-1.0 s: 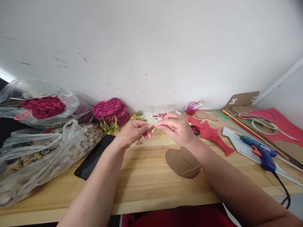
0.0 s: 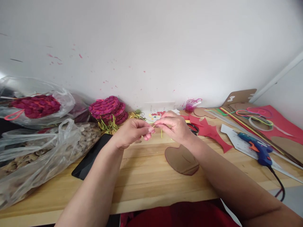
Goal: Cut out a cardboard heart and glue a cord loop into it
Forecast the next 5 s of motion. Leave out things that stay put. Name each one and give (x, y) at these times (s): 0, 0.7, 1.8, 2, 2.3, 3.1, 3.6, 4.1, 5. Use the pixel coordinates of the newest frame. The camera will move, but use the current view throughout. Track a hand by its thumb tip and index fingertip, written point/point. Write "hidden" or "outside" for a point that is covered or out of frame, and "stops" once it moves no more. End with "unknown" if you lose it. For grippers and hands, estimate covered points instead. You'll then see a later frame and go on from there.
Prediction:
yellow and brown cord bundle: (154, 125) (145, 119) (156, 127) (156, 127) (155, 127) (154, 126) (150, 126) (156, 125) (153, 128)
left hand: (155, 128)/(152, 134) (147, 115)/(145, 118) (158, 126)/(156, 129) (159, 128)/(157, 130) (161, 130)/(156, 134) (150, 122)/(150, 124) (144, 110)/(143, 113) (154, 125)/(154, 129) (156, 128)/(152, 133)
right hand: (157, 124)/(154, 125) (163, 135)/(161, 137) (161, 124)/(157, 126) (160, 126)/(157, 128) (159, 127)/(154, 125) (155, 123)/(153, 126) (151, 130)/(157, 137) (154, 129)/(155, 133) (156, 129)/(155, 132)

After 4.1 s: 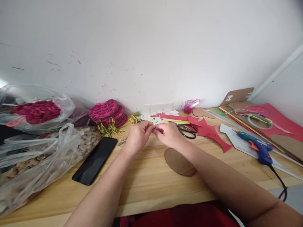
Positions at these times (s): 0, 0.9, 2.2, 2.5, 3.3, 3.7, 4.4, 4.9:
black-handled scissors: (185, 129) (185, 129) (177, 125) (182, 128) (182, 128) (178, 133) (171, 144) (171, 143)
yellow and brown cord bundle: (154, 127) (152, 129) (148, 129) (147, 130) (148, 129) (148, 130) (150, 131) (152, 133)
right hand: (153, 130)/(154, 135) (155, 131)/(154, 134) (180, 129)/(183, 132) (187, 132)/(189, 132) (187, 130)/(188, 129) (175, 138)/(176, 138) (167, 155)/(178, 149) (167, 153)/(176, 147)

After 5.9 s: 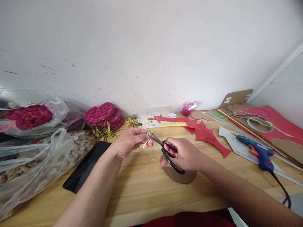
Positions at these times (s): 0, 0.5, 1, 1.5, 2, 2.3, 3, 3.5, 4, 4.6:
black-handled scissors: (166, 148) (166, 148) (166, 149) (172, 139) (173, 136) (182, 132) stops
yellow and brown cord bundle: (148, 137) (148, 139) (147, 139) (145, 139) (150, 139) (157, 143) (159, 140) (159, 135) (158, 134) (161, 140)
left hand: (152, 136)/(150, 139) (153, 139)/(151, 143) (153, 140)/(151, 143) (150, 137)/(148, 140) (155, 137)/(152, 140) (161, 141)/(159, 143) (163, 140)/(160, 143) (158, 133)/(156, 136) (151, 126)/(150, 129) (163, 136)/(166, 144)
right hand: (164, 159)/(171, 154) (166, 158)/(173, 155) (167, 157)/(174, 155) (167, 143)/(178, 145) (174, 135)/(173, 134) (158, 145)/(156, 147) (158, 145)/(158, 143) (162, 140)/(165, 142) (162, 136)/(165, 139) (164, 131)/(165, 133)

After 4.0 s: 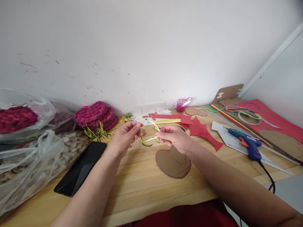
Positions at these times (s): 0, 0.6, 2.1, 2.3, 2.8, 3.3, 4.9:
yellow and brown cord bundle: (151, 131) (155, 137) (156, 133) (158, 129) (159, 129) (159, 130) (153, 134)
left hand: (144, 124)/(143, 127) (156, 133)/(160, 141) (159, 135)/(162, 137) (161, 136)/(160, 139) (160, 137)/(157, 143) (159, 137)/(157, 141) (152, 131)/(154, 132)
right hand: (155, 134)/(159, 136) (157, 128)/(159, 130) (156, 131)/(157, 137) (157, 130)/(157, 136) (160, 124)/(162, 128) (163, 122)/(164, 126) (150, 142)/(151, 150)

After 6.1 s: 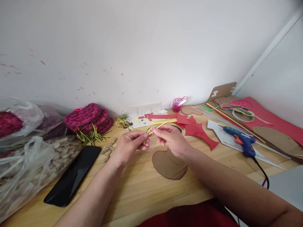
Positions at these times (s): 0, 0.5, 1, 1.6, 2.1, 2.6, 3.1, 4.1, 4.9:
yellow and brown cord bundle: (151, 132) (138, 132) (149, 133) (151, 136) (151, 137) (150, 139) (150, 143) (150, 141) (149, 138)
single yellow cord strand: hidden (167, 139) (170, 154) (169, 153) (175, 158) (171, 154) stops
left hand: (150, 135)/(151, 138) (142, 128)/(142, 130) (150, 135)/(150, 137) (153, 139)/(152, 143) (152, 139)/(151, 143) (151, 142)/(149, 146) (150, 145)/(151, 149) (150, 143)/(149, 147) (150, 140)/(148, 147)
right hand: (153, 129)/(154, 133) (162, 136)/(168, 138) (153, 137)/(151, 138) (154, 132)/(152, 129) (153, 138)/(152, 137) (152, 138)/(153, 145) (152, 141)/(153, 144) (151, 139)/(155, 144) (151, 139)/(151, 138)

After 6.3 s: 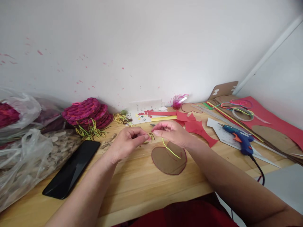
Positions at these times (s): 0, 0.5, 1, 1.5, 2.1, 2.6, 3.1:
yellow and brown cord bundle: (151, 135) (152, 137) (150, 136) (136, 134) (151, 134) (155, 135) (156, 138)
single yellow cord strand: (169, 149) (170, 150) (166, 146) (166, 147) (171, 152) (171, 151) (174, 154)
left hand: (150, 136)/(149, 142) (150, 138)/(149, 143) (148, 138)/(149, 141) (141, 125)/(140, 129) (152, 135)/(151, 139) (148, 137)/(156, 136) (154, 140)/(160, 139)
right hand: (154, 132)/(153, 131) (155, 135)/(154, 137) (162, 124)/(162, 125) (162, 123)/(165, 123) (153, 133)/(156, 133) (155, 127)/(153, 129) (154, 129)/(153, 133)

